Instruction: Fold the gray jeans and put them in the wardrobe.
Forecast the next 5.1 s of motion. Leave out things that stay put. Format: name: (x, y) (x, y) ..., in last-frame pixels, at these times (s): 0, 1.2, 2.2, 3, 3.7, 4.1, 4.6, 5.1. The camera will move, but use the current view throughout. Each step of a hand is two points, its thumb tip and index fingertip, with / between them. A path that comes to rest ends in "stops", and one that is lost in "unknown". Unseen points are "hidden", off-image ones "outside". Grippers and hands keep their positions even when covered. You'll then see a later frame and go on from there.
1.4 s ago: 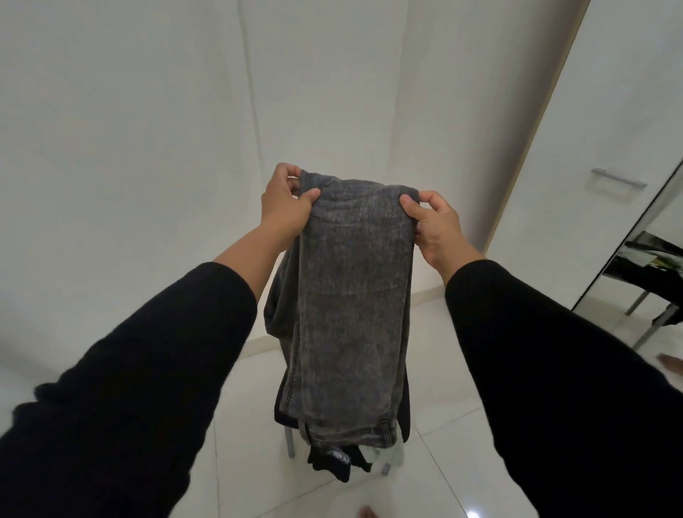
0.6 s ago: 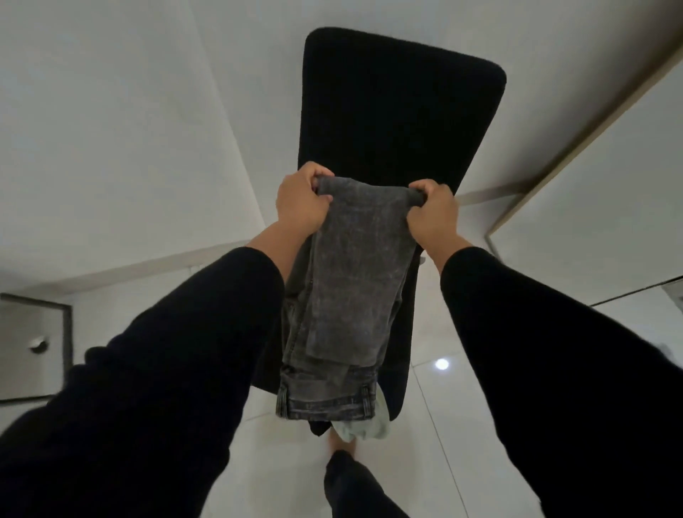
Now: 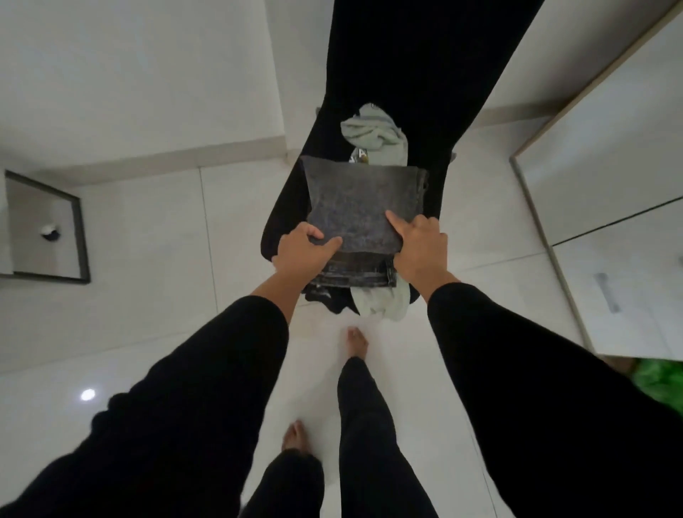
gray jeans: (363, 219) (352, 220) outside outside outside outside outside outside
left hand: (343, 237)/(323, 241) (335, 247)/(322, 277) (620, 288)/(542, 274) outside outside outside outside outside
right hand: (396, 248)/(390, 208) (371, 193)/(390, 181) outside outside outside outside outside outside

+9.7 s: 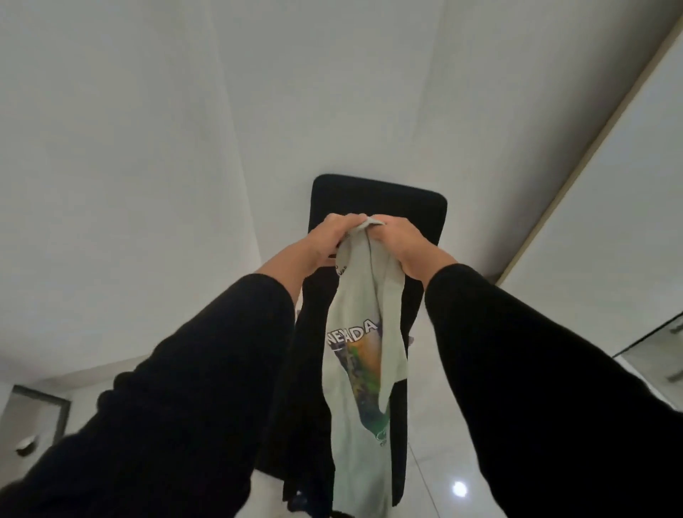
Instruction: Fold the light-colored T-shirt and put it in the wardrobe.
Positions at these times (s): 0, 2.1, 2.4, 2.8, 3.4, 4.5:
light green printed T-shirt: (363, 358) outside outside outside outside outside
left hand: (367, 216)/(371, 229) (266, 263)/(286, 272) (298, 242)/(323, 194) (349, 226)/(370, 204) (310, 191)/(384, 224) (374, 269)/(411, 331)
right hand: (362, 223)/(352, 230) outside outside outside outside outside/(622, 325)

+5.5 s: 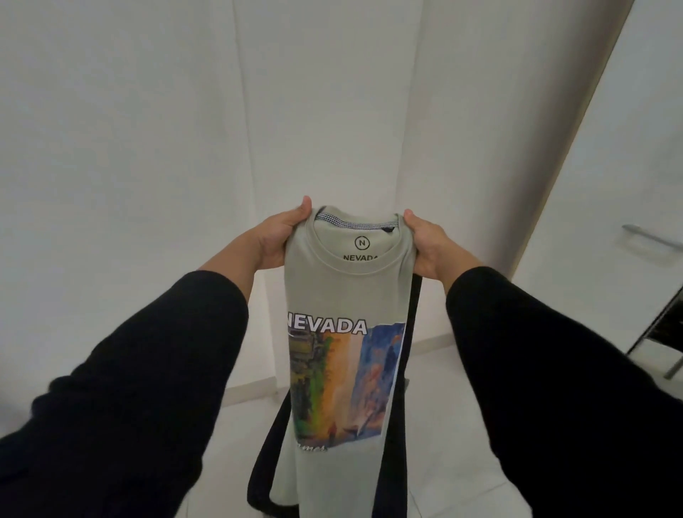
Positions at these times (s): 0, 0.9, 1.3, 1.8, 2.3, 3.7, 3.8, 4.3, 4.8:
light green printed T-shirt: (344, 368) (332, 475) (325, 497) (330, 451) (330, 460) (327, 446) (334, 445) (524, 457) outside
left hand: (310, 199)/(335, 225) (319, 436)/(331, 458) (303, 465)/(314, 480) (312, 379)/(310, 390) (303, 408)/(290, 407) (286, 489)/(293, 481) (290, 484)/(296, 476) (434, 434)/(460, 446) outside
right hand: (402, 214)/(384, 226) (368, 422)/(357, 435) (367, 462)/(361, 481) (357, 383)/(351, 394) (344, 400)/(362, 398) (352, 403)/(349, 400) (364, 399)/(359, 394) (620, 443)/(593, 419) outside

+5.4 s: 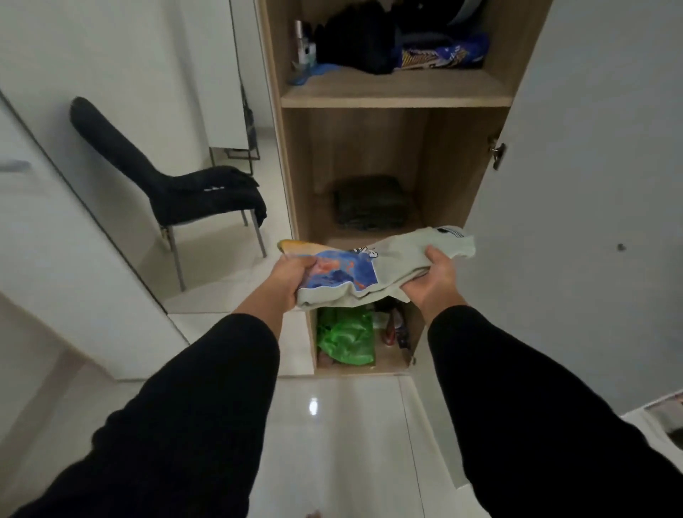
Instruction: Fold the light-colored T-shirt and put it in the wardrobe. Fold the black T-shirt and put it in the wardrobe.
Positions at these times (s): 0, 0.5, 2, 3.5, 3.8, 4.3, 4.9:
light green printed T-shirt: (368, 267) (384, 241) (369, 240) hidden hidden hidden hidden
left hand: (317, 264)/(324, 265) (351, 228)/(343, 224) (332, 226)/(324, 232) unknown
right hand: (418, 246)/(408, 245) (412, 226)/(403, 228) (398, 231)/(403, 238) outside outside outside outside

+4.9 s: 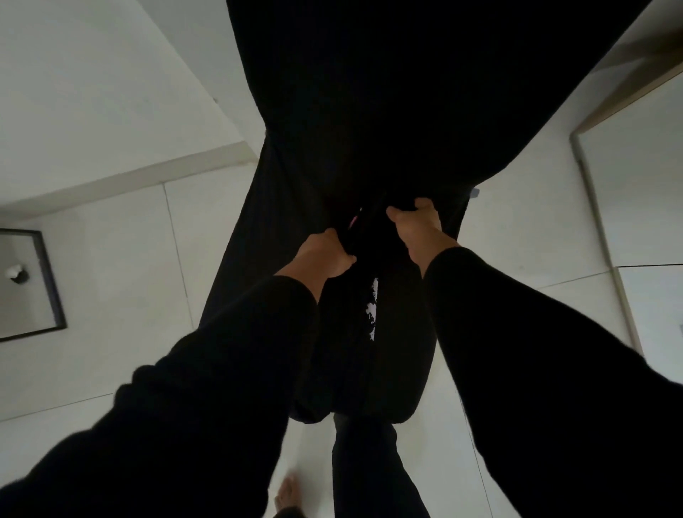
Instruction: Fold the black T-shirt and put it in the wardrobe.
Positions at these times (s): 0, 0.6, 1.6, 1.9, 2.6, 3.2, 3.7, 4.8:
black T-shirt with lettering: (350, 304) (314, 359) hidden hidden hidden hidden hidden hidden
left hand: (352, 256)/(332, 238) (245, 320)/(227, 295) unknown
right hand: (388, 207)/(408, 201) (423, 241)/(424, 236) unknown

